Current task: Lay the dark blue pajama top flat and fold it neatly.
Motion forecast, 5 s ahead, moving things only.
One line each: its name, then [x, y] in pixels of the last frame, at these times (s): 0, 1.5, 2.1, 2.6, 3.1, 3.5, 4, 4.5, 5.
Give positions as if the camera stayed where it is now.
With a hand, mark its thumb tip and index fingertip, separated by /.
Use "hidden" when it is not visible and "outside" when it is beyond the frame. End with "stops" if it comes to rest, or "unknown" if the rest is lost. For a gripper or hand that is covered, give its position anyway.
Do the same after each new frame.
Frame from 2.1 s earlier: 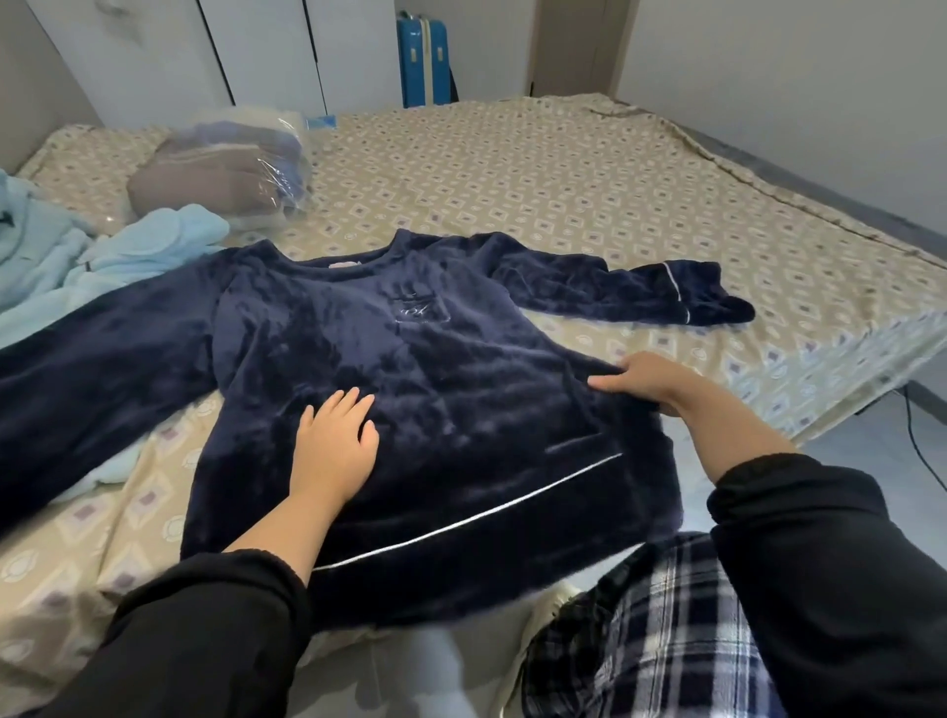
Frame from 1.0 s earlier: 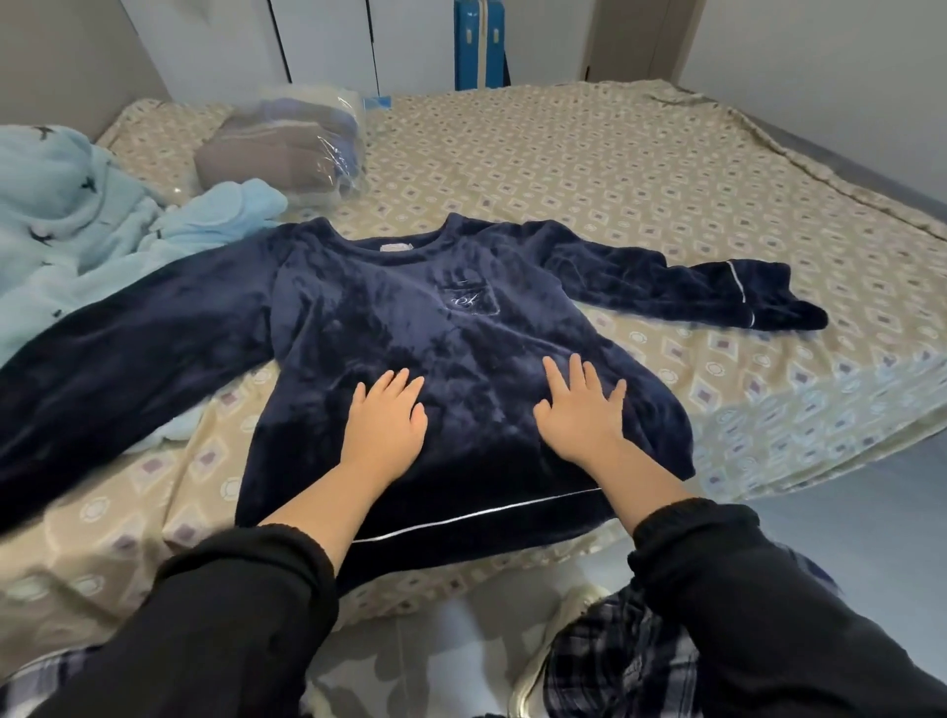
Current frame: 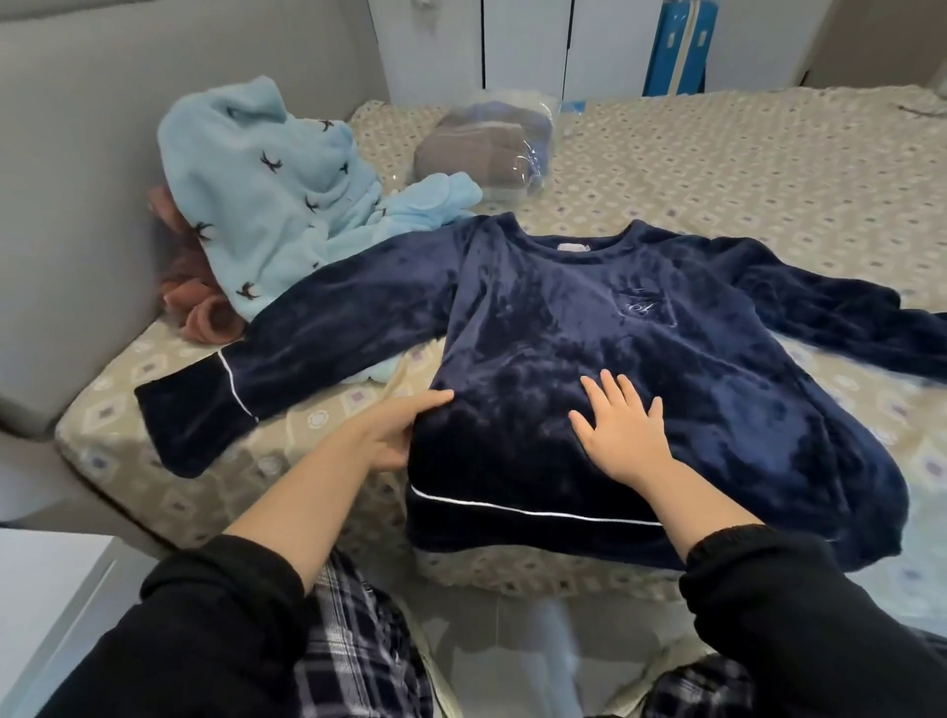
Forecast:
dark blue pajama top: [584, 378] [595, 387] [594, 389] [584, 385] [584, 386] [589, 382] [586, 381] [604, 383] [615, 382]
left hand: [462, 414]/[472, 415] [534, 431]/[529, 385] [524, 371]/[541, 369] [613, 415]/[607, 421] [666, 403]/[674, 398] [642, 407]/[656, 403] [648, 416]/[661, 408] [660, 428]/[663, 389] [657, 434]/[665, 394]
right hand: [572, 410]/[585, 375] [681, 420]/[689, 382] [669, 373]/[666, 350] [731, 426]/[761, 441] [753, 398]/[774, 438] [841, 416]/[842, 421] [808, 417]/[797, 418] [844, 410]/[864, 437] [821, 425]/[867, 440]

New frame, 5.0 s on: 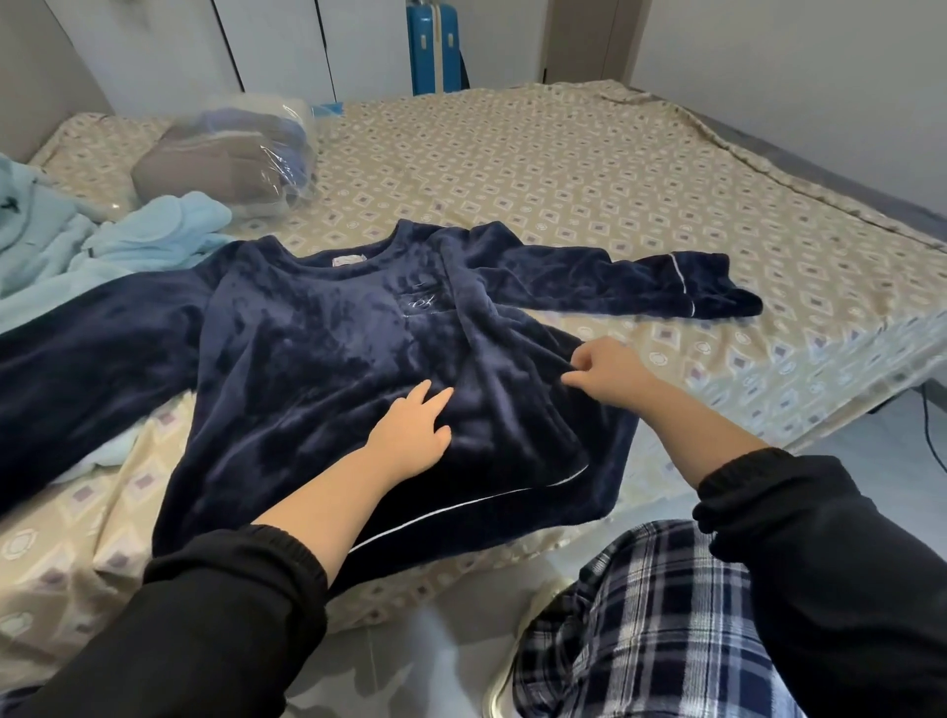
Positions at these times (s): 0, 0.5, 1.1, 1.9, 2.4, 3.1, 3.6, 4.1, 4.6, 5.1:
dark blue pajama top: [385, 388] [414, 400] [404, 397] [392, 390] [402, 409] [406, 389] [406, 389] [373, 383] [361, 392] [409, 388]
left hand: [445, 423]/[447, 383] [409, 410]/[398, 375] [406, 419]/[403, 381] [396, 369]/[384, 335] [389, 322]/[371, 284] [385, 325]/[370, 294] [287, 412]/[280, 375] outside outside [356, 492]/[337, 420]
right hand: [564, 376]/[590, 380] [597, 348]/[595, 378] [563, 328]/[568, 341] [490, 309]/[498, 304] [457, 261]/[473, 248] [433, 316]/[435, 289] [353, 351]/[374, 320] [243, 430]/[256, 388] [303, 383]/[314, 362] [429, 357]/[434, 363]

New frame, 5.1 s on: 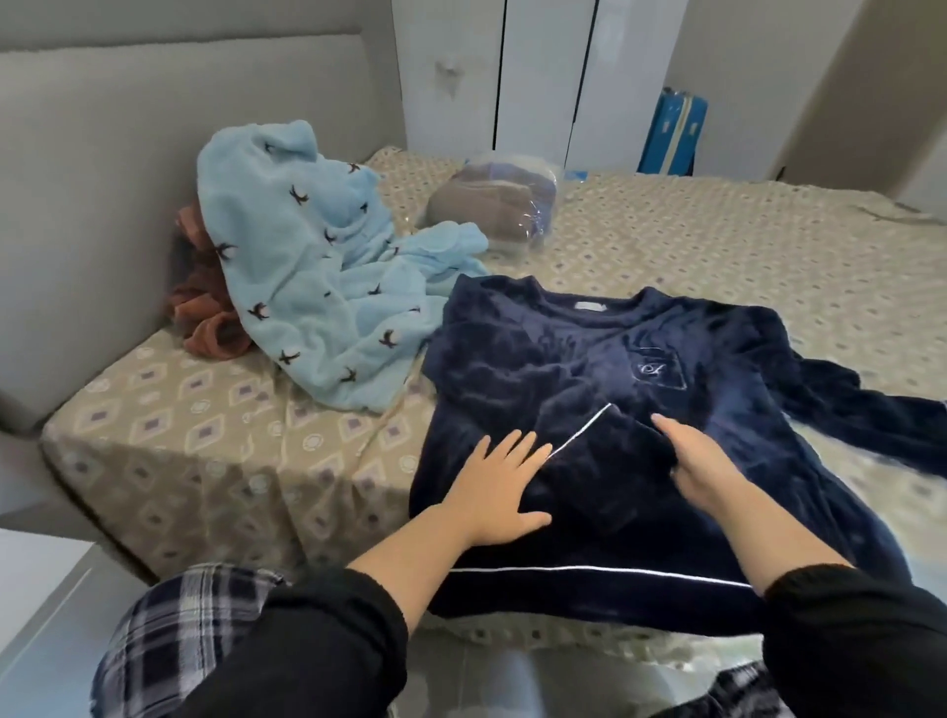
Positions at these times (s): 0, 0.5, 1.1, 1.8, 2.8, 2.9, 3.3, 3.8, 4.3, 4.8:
left hand: [546, 511]/[547, 442] [505, 452]/[506, 430] [449, 406]/[415, 388] [448, 404]/[439, 388] [452, 369]/[454, 369] [455, 367]/[458, 359] [521, 347]/[518, 336] [562, 420]/[556, 376] [549, 417]/[557, 375] [621, 449]/[627, 406]
right hand: [645, 418]/[641, 424] [775, 501]/[800, 473] [649, 456]/[659, 429] [772, 447]/[778, 467] [608, 417]/[621, 387] [608, 417]/[621, 387] [607, 418]/[621, 389] [617, 420]/[618, 401] [679, 447]/[707, 419] [720, 465]/[736, 437]

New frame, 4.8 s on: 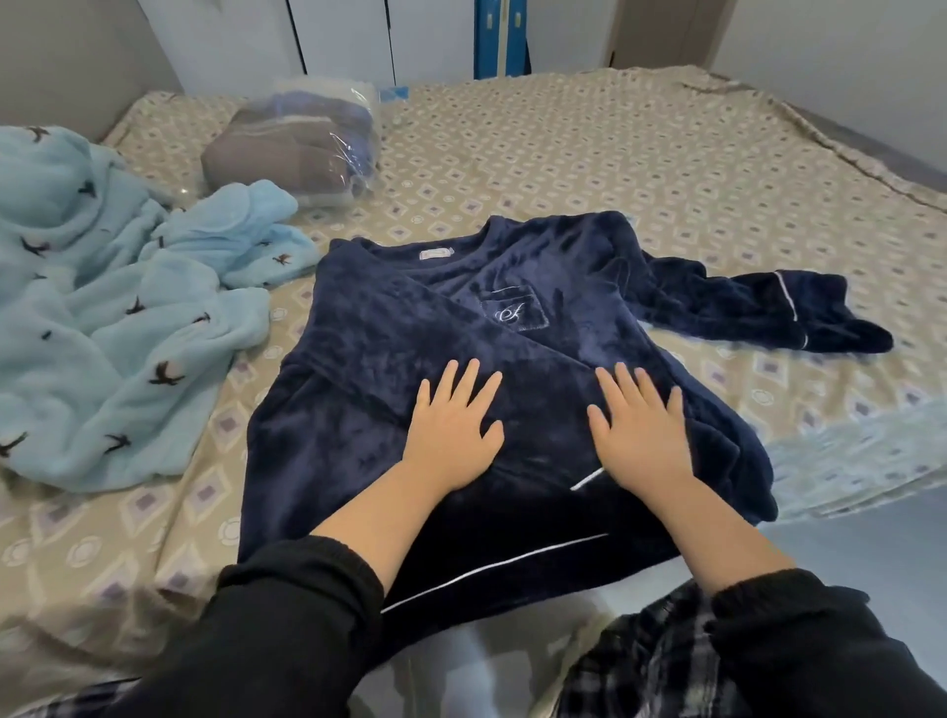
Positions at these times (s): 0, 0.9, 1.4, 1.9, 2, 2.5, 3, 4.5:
dark blue pajama top: [476, 400] [488, 400] [474, 399] [480, 394] [489, 396] [493, 409] [486, 420] [486, 411]
left hand: [494, 418]/[491, 367] [608, 401]/[605, 353] [599, 399]/[596, 351] [586, 401]/[588, 345] [554, 401]/[555, 341] [424, 352]/[434, 366] [337, 452]/[376, 400] [454, 390]/[446, 347]
right hand: [594, 406]/[605, 368] [684, 377]/[686, 357] [833, 318]/[834, 319] [820, 274]/[825, 284] [789, 250]/[792, 226] [565, 412]/[587, 373] [567, 408]/[588, 367] [562, 394]/[569, 358]

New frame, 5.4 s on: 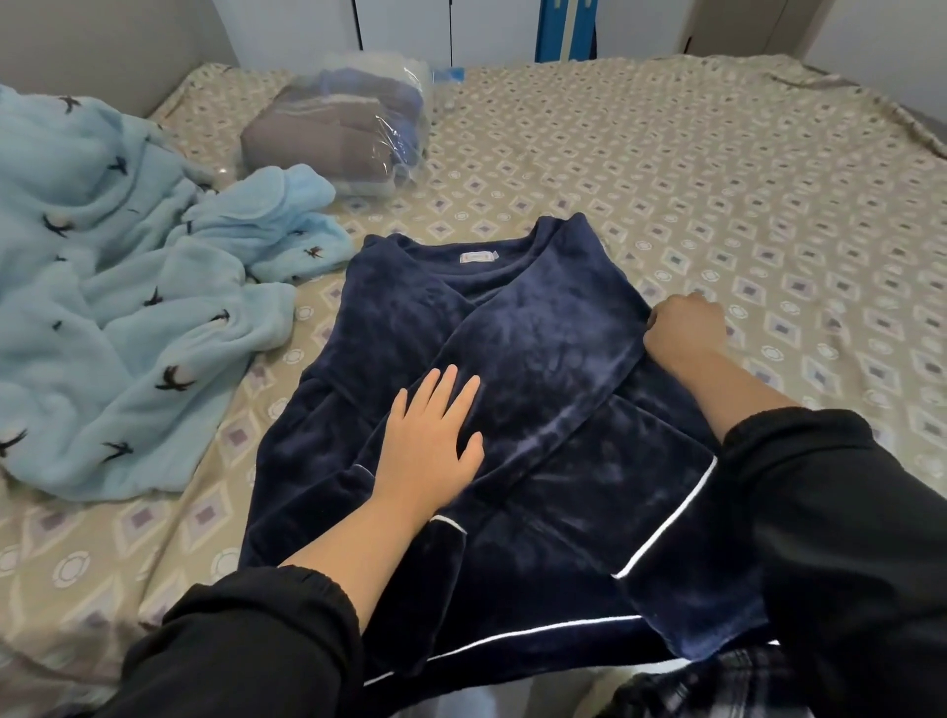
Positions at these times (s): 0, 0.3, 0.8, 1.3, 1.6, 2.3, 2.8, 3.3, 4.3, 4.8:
dark blue pajama top: [511, 444] [509, 441] [509, 441] [509, 441] [509, 441] [509, 441] [509, 441] [509, 441] [511, 444] [528, 475]
left hand: [473, 429]/[470, 371] [474, 429]/[458, 366] [475, 432]/[459, 374] [494, 571]/[490, 469] [464, 391]/[456, 343] [455, 406]/[430, 350] [455, 386]/[436, 339] [404, 278]/[394, 244] [368, 263]/[366, 233] [347, 458]/[366, 440]
right hand: [668, 326]/[655, 326] [546, 385]/[539, 358] [530, 411]/[538, 362] [526, 398]/[531, 353] [526, 398]/[533, 352] [600, 292]/[611, 271] [559, 306]/[564, 281] [561, 269]/[578, 242] [629, 247]/[634, 223] [712, 414]/[703, 410]

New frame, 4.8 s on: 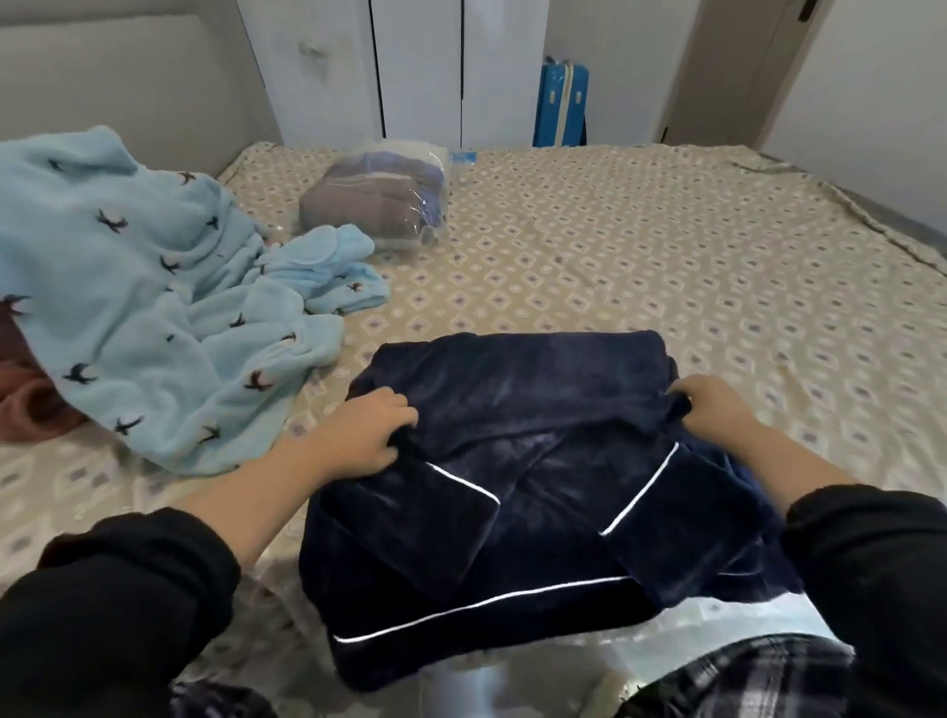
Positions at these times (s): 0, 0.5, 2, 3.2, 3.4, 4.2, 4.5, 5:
dark blue pajama top: [533, 474] [526, 470] [535, 475] [522, 473] [522, 473] [522, 471] [517, 473] [536, 373]
left hand: [391, 446]/[405, 433] [438, 435]/[429, 457] [384, 349]/[369, 334] [474, 390]/[465, 349] [469, 385]/[463, 349] [433, 387]/[446, 340] [431, 393]/[433, 369] [433, 261]/[422, 237]
right hand: [680, 419]/[674, 417] [550, 399]/[555, 367] [508, 385]/[528, 351] [553, 364]/[558, 340] [609, 361]/[624, 341] [601, 367]/[564, 321] [592, 384]/[581, 359] [630, 244]/[627, 228]

